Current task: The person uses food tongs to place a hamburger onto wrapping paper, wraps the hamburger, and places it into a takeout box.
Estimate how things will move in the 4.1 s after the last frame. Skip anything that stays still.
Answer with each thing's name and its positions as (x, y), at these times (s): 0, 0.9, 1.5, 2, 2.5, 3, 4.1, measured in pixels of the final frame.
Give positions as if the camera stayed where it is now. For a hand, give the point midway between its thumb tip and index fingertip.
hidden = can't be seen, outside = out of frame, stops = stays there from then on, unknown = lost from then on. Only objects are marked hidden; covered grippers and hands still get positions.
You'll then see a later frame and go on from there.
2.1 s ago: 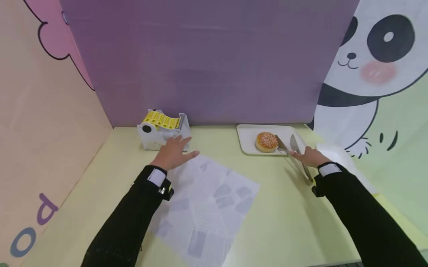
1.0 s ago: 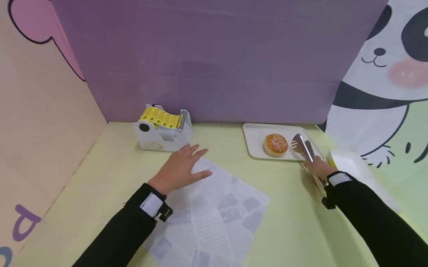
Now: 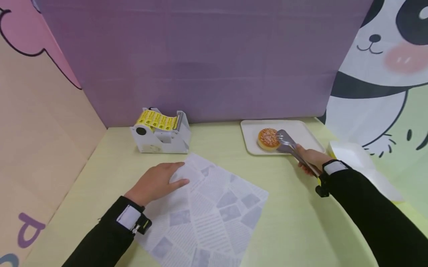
sesame hamburger bun: (269, 139) (269, 139) (245, 147) (210, 183) (200, 201) (221, 192) (224, 187)
metal food tongs: (298, 154) (297, 152) (281, 159) (249, 180) (237, 188) (257, 183) (269, 179)
left hand: (187, 172) (176, 172) unknown
right hand: (298, 157) (298, 156) (284, 162) (256, 184) (244, 194) (266, 189) (271, 181)

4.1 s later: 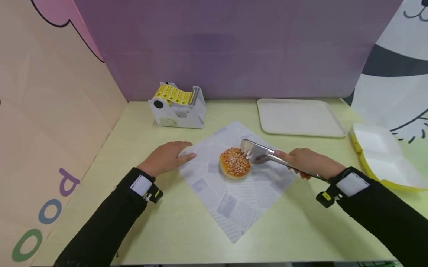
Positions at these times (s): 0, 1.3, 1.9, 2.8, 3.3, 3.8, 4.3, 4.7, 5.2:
metal food tongs: (281, 159) (326, 137) (317, 130) (325, 140) stops
left hand: (194, 150) (194, 153) (201, 139) (223, 130) (220, 135) (226, 120) (233, 134) (235, 164) (241, 169)
right hand: (283, 161) (326, 140) (311, 127) (248, 128) (242, 126) (243, 122) (244, 137) (244, 169) (243, 176)

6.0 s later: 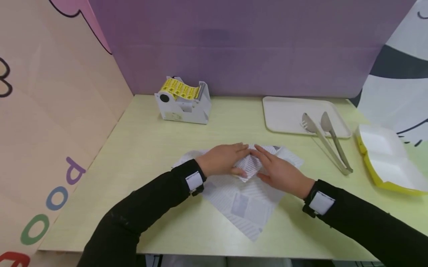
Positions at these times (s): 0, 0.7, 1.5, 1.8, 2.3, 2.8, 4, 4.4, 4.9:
newsprint-patterned wrapping paper: (245, 184) (241, 186) (241, 184) (242, 184) (241, 183) (240, 180) (238, 174) (234, 167) (234, 162)
left hand: (249, 163) (246, 164) (244, 164) (245, 164) (247, 158) (244, 162) (237, 164) (239, 158) (235, 157)
right hand: (256, 164) (247, 163) (254, 168) (260, 177) (254, 218) (252, 203) (253, 186) (245, 160) (240, 153)

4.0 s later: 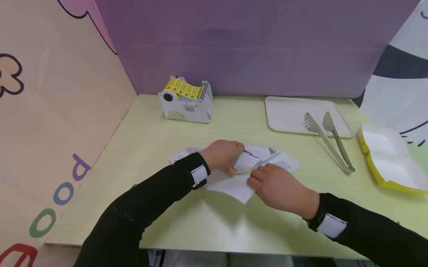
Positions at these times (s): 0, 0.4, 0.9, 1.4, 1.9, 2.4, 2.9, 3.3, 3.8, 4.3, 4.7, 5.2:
newsprint-patterned wrapping paper: (239, 172) (236, 165) (235, 160) (230, 163) (232, 164) (236, 163) (236, 162) (234, 162) (236, 162) (236, 164) (238, 164) (243, 161)
left hand: (239, 162) (241, 157) (237, 155) (230, 150) (232, 147) (231, 155) (230, 160) (230, 160) (231, 158) (230, 160) (231, 161) (234, 157)
right hand: (255, 183) (247, 158) (242, 152) (243, 147) (240, 147) (241, 147) (253, 157) (260, 163) (267, 161) (243, 152) (248, 152) (287, 155)

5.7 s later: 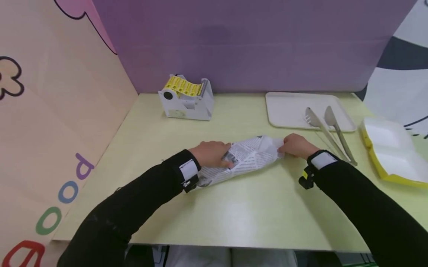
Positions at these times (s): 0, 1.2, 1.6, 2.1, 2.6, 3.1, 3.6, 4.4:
newsprint-patterned wrapping paper: (243, 157) (238, 167) (239, 169) (241, 169) (241, 171) stops
left hand: (233, 155) (239, 156) (242, 155) (237, 156) (240, 152) (241, 156) stops
right hand: (282, 149) (252, 113) (261, 125) (254, 145) (252, 148) (250, 123) (244, 125) (243, 114)

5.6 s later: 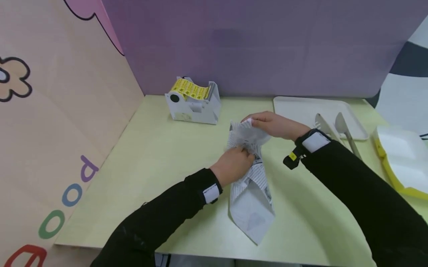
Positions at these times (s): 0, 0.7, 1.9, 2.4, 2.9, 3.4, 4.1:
newsprint-patterned wrapping paper: (251, 177) (250, 180) (244, 183) stops
left hand: (249, 160) (246, 159) (236, 140) (235, 148) (232, 144) (231, 147) (229, 152)
right hand: (247, 123) (251, 142) (246, 172) stops

